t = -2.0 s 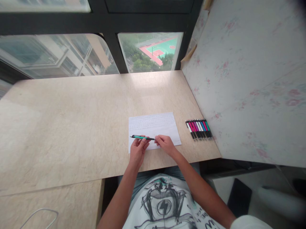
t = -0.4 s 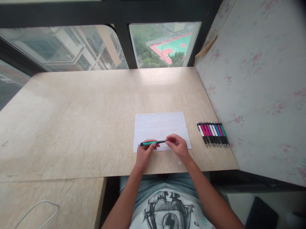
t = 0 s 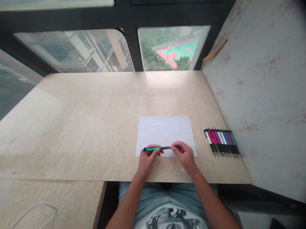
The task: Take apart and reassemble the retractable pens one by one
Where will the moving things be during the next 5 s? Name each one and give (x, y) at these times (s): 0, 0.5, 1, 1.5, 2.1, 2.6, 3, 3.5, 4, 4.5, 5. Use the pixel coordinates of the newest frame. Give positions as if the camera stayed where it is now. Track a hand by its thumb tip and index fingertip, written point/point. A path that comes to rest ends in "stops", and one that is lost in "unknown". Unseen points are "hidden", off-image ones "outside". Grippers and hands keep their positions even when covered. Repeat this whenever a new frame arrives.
small silver pen tip cone: (171, 148) (171, 148) (170, 149) (174, 143) (160, 134) (162, 136) stops
black rubber grip sleeve: (165, 148) (166, 149) (165, 149) (161, 145) (159, 146) (160, 146) (161, 146) (164, 149) (172, 145) (169, 135) (165, 137)
left hand: (159, 149)/(160, 148) (159, 150)/(160, 149) (157, 150)/(158, 149) (153, 146)/(155, 146) (152, 147)/(154, 146) (152, 148)/(154, 147) (154, 147)/(155, 146) (159, 151)/(160, 149) (155, 147)/(156, 145) (154, 146)/(155, 144) (157, 148)/(158, 146)
right hand: (173, 147)/(172, 148) (173, 150)/(173, 151) (172, 150)/(171, 148) (176, 145)/(174, 143) (162, 136)/(161, 134) (165, 139)/(164, 133) (172, 136)/(169, 137) (167, 147)/(167, 152) (175, 147)/(172, 145) (171, 139)/(170, 136) (172, 141)/(167, 145)

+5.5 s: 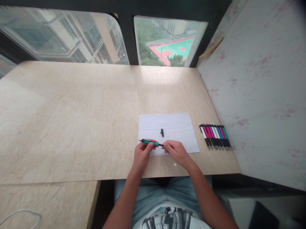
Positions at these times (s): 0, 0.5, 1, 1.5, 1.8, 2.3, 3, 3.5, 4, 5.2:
green pen barrel with black clip: (150, 142) (149, 142) (149, 142) (149, 142) (148, 142) (147, 141) (145, 141) stops
black lower pen tube: (162, 145) (163, 144) (163, 143) (163, 143) (163, 142) (163, 142) (175, 139) (167, 131) stops
left hand: (153, 143)/(154, 142) (152, 143)/(154, 141) (153, 143)/(154, 141) (152, 142)/(153, 141) (152, 142)/(153, 140) (150, 141)/(151, 140) (148, 141)/(150, 139) (148, 141)/(150, 139) (150, 141)/(151, 140) (148, 140)/(147, 138)
right hand: (165, 143)/(164, 152) (163, 146)/(163, 144) (167, 144)/(165, 144) (168, 140)/(166, 147) (167, 144)/(167, 138) (167, 144)/(165, 143) (180, 141)/(179, 139) (167, 135)/(170, 140) (171, 137)/(167, 143) (172, 138)/(171, 138)

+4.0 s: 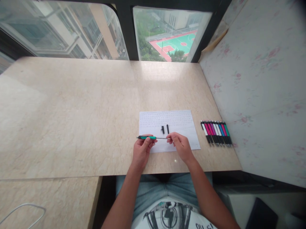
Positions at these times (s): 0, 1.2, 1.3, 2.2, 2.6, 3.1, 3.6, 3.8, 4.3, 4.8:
thin black ink refill: (161, 138) (158, 139) (158, 139) (170, 138) (175, 130) (170, 130) stops
tiny metal spring: (166, 138) (171, 135) (171, 132) hidden hidden hidden hidden hidden hidden hidden
small white plastic clicker piece: hidden hidden hidden hidden hidden hidden (160, 140) (153, 134) (164, 133) (174, 132)
right hand: (172, 134)/(167, 140) (173, 135)/(172, 135) (173, 132)/(173, 133) (179, 142)/(176, 142) (179, 136)/(177, 136) (165, 139)/(161, 138) (161, 141)/(159, 139) (162, 140)/(160, 139) (152, 136)/(153, 137) (175, 131)/(175, 132)

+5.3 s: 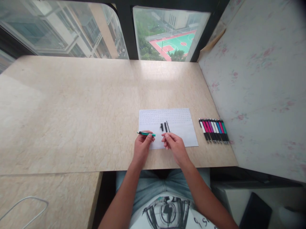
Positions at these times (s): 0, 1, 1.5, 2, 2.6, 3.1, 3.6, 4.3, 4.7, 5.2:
green pen barrel with black clip: (147, 134) (177, 128) (175, 129) (175, 129) (175, 129) (175, 129) (175, 129) (174, 129) (156, 138) (157, 138)
left hand: (152, 135)/(152, 133) (153, 139)/(154, 140) (154, 141)/(155, 143) (154, 141)/(156, 142) (152, 140)/(154, 141) (153, 139)/(155, 141) (152, 139)/(154, 138) (152, 139)/(153, 138) (157, 145)/(157, 141) (160, 141)/(160, 138)
right hand: (166, 134)/(162, 135) (184, 132)/(182, 133) (180, 136)/(181, 144) (182, 138)/(185, 148) (180, 140)/(183, 150) (180, 140)/(183, 150) (183, 138)/(183, 146) (178, 135)/(179, 135) (162, 145)/(160, 143) (168, 143)/(166, 139)

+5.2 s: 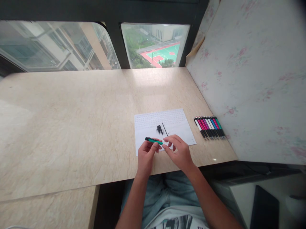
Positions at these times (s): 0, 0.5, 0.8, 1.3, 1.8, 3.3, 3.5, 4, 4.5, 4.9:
green pen barrel with black clip: (154, 141) (152, 138) (152, 133) (148, 142) (149, 140) (156, 142) (156, 142) (156, 142) (155, 143) (152, 142)
small white plastic clicker piece: (168, 134) (169, 133) (169, 133) (168, 138) (162, 139) (165, 143) hidden hidden hidden hidden
left hand: (157, 143)/(158, 141) (155, 140)/(154, 138) (154, 134)/(154, 133) (151, 142)/(151, 141) (153, 140)/(152, 139) (159, 142)/(159, 141) (160, 143)/(159, 142) (159, 143)/(159, 141) (158, 143)/(159, 144) (154, 143)/(155, 142)
right hand: (166, 144)/(163, 141) (170, 133)/(169, 130) (170, 133)/(168, 133) (170, 138)/(169, 136) (167, 141)/(161, 140) (167, 143)/(165, 142) (168, 144)/(163, 142) (166, 144)/(166, 139) (164, 144)/(163, 140) (172, 137)/(171, 133)

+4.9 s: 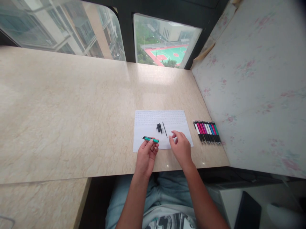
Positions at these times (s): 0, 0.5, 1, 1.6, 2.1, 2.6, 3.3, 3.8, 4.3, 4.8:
green pen barrel with black clip: (151, 139) (150, 139) (148, 139) (143, 138) (142, 138) (143, 139) (150, 139) (148, 139) (139, 138) (138, 138)
thin black ink refill: (164, 129) (164, 128) (170, 129) (167, 141) (164, 142) (163, 142) (162, 143) (161, 141) (152, 137) (152, 136)
left hand: (154, 140)/(154, 140) (153, 140)/(153, 139) (152, 140)/(151, 139) (147, 139)/(146, 138) (146, 139)/(146, 138) (147, 139)/(146, 138) (154, 140)/(154, 139) (152, 139)/(151, 138) (142, 138)/(142, 137) (142, 138)/(142, 137)
right hand: (171, 137)/(170, 133) (168, 134)/(168, 137) (171, 137)/(170, 138) (176, 144)/(173, 144) (173, 145)/(170, 145) (173, 146)/(170, 146) (169, 145)/(166, 143) (170, 137)/(166, 136) (165, 131)/(161, 127) (166, 133)/(166, 132)

